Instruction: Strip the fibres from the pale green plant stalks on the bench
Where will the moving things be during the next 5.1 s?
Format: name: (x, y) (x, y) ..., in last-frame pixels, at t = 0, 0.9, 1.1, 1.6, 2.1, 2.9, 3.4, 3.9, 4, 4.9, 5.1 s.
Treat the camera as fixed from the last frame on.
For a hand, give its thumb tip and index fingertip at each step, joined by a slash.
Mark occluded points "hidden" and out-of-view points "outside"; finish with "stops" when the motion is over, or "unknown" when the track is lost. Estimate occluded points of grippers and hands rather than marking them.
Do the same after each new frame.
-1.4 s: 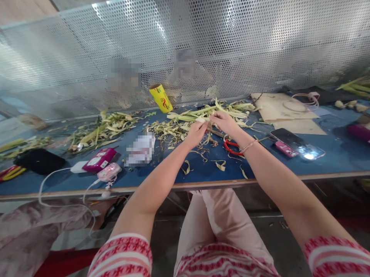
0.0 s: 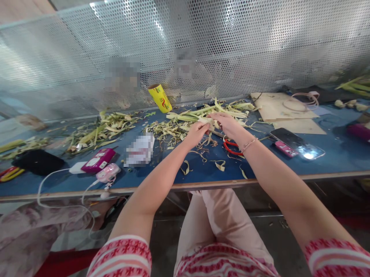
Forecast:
left hand: (211, 123)/(209, 132) (208, 120)/(209, 129) (210, 122)/(210, 130) (211, 125)/(211, 132) (209, 124)/(208, 126) (209, 125)/(207, 124) (210, 126)/(209, 126) (202, 120)/(200, 121) (201, 119)/(199, 120) (200, 117)/(197, 119) (199, 116)/(197, 118)
right hand: (210, 115)/(207, 118) (209, 117)/(209, 123) (207, 120)/(210, 124) (208, 118)/(206, 120) (212, 118)/(204, 118) (210, 114)/(204, 115) (212, 117)/(207, 116) (206, 121)/(206, 119) (205, 123)/(206, 118) (211, 124)/(203, 116) (210, 124)/(201, 120)

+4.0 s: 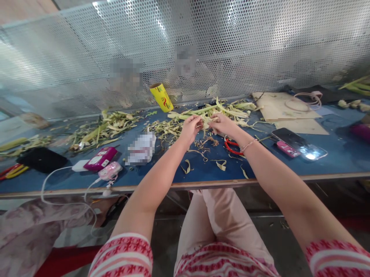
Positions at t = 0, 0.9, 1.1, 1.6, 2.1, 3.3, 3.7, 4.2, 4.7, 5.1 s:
left hand: (202, 118)/(200, 119) (201, 116)/(198, 118) (200, 115)/(198, 118) (204, 118)/(201, 120) (207, 120)/(205, 121) (207, 120)/(204, 123) (208, 124)/(205, 127) (205, 123)/(203, 126) (209, 129)/(207, 131) (214, 127)/(206, 132)
right hand: (207, 123)/(207, 118) (213, 124)/(204, 115) (212, 124)/(203, 119) (206, 121)/(203, 122) (208, 118)/(210, 109) (209, 120)/(210, 127) (209, 120)/(216, 124) (209, 126)/(211, 125) (208, 121)/(215, 126) (207, 115)/(210, 128)

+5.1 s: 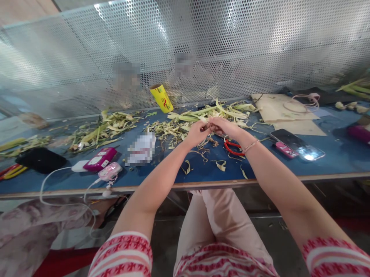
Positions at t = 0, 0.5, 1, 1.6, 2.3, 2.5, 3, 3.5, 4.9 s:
left hand: (213, 128)/(206, 133) (208, 121)/(207, 133) (209, 120)/(203, 132) (209, 120)/(201, 132) (211, 121)/(211, 130) (209, 120)/(209, 126) (207, 120)/(207, 125) (206, 123)/(208, 124) (210, 126)/(208, 123)
right hand: (206, 116)/(210, 129) (208, 118)/(212, 126) (213, 120)/(215, 123) (212, 127)/(211, 125) (210, 119)/(208, 118) (211, 119)/(206, 119) (212, 120)/(204, 120) (207, 122)/(204, 120) (210, 120)/(204, 115)

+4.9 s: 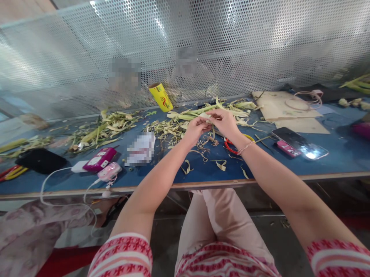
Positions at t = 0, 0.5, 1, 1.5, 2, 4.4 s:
short pale green stalk piece: (206, 118) (209, 120) (209, 119) (208, 119) (214, 121) (202, 117)
left hand: (209, 124)/(207, 122) (208, 123)/(205, 121) (208, 122)/(206, 119) (211, 124)/(209, 121) (215, 128)/(212, 123) (191, 108)/(193, 118)
right hand: (210, 118)/(204, 114) (215, 106)/(209, 113) (210, 109)/(213, 120) (213, 113)/(216, 119) (219, 110)/(219, 115) (212, 108)/(215, 114)

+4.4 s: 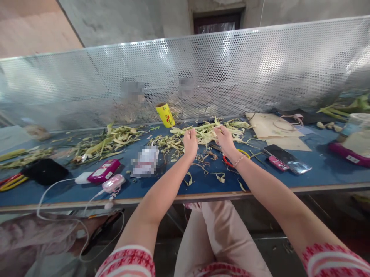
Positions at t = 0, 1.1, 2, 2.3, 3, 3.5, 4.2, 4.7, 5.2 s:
short pale green stalk piece: (203, 134) (210, 138) (206, 136) (208, 137) (209, 139) (209, 137) (206, 138) (207, 137) (209, 136)
left hand: (194, 127)/(195, 135) (207, 134)/(205, 134) (208, 132)/(206, 134) (208, 136)/(208, 134) (212, 145)/(211, 142) (211, 140)/(208, 142) (206, 135)/(202, 138) (207, 136)/(205, 137) (208, 139)/(210, 138)
right hand: (212, 127)/(215, 132) (216, 125)/(219, 131) (204, 143)/(205, 143) (209, 140)/(210, 142) (209, 137)/(211, 139) (211, 135)/(213, 133) (210, 138)/(208, 138) (210, 141)/(206, 139) (210, 135)/(209, 136)

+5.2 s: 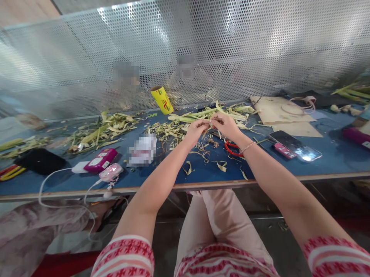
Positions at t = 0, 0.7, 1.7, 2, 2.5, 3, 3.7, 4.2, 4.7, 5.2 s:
left hand: (209, 126)/(211, 124) (208, 122)/(206, 126) (209, 128)/(205, 131) (203, 125)/(202, 130) (209, 133)/(207, 135) (209, 126)/(206, 135) (209, 125)/(207, 133) (212, 126)/(212, 132) (210, 124)/(208, 127) (208, 123)/(207, 126)
right hand: (211, 120)/(209, 122) (209, 119)/(210, 127) (214, 121)/(219, 124) (210, 123)/(213, 127) (210, 121)/(209, 125) (210, 119)/(212, 125) (210, 125)/(211, 125) (210, 121)/(211, 122) (213, 120)/(208, 120) (215, 124)/(205, 124)

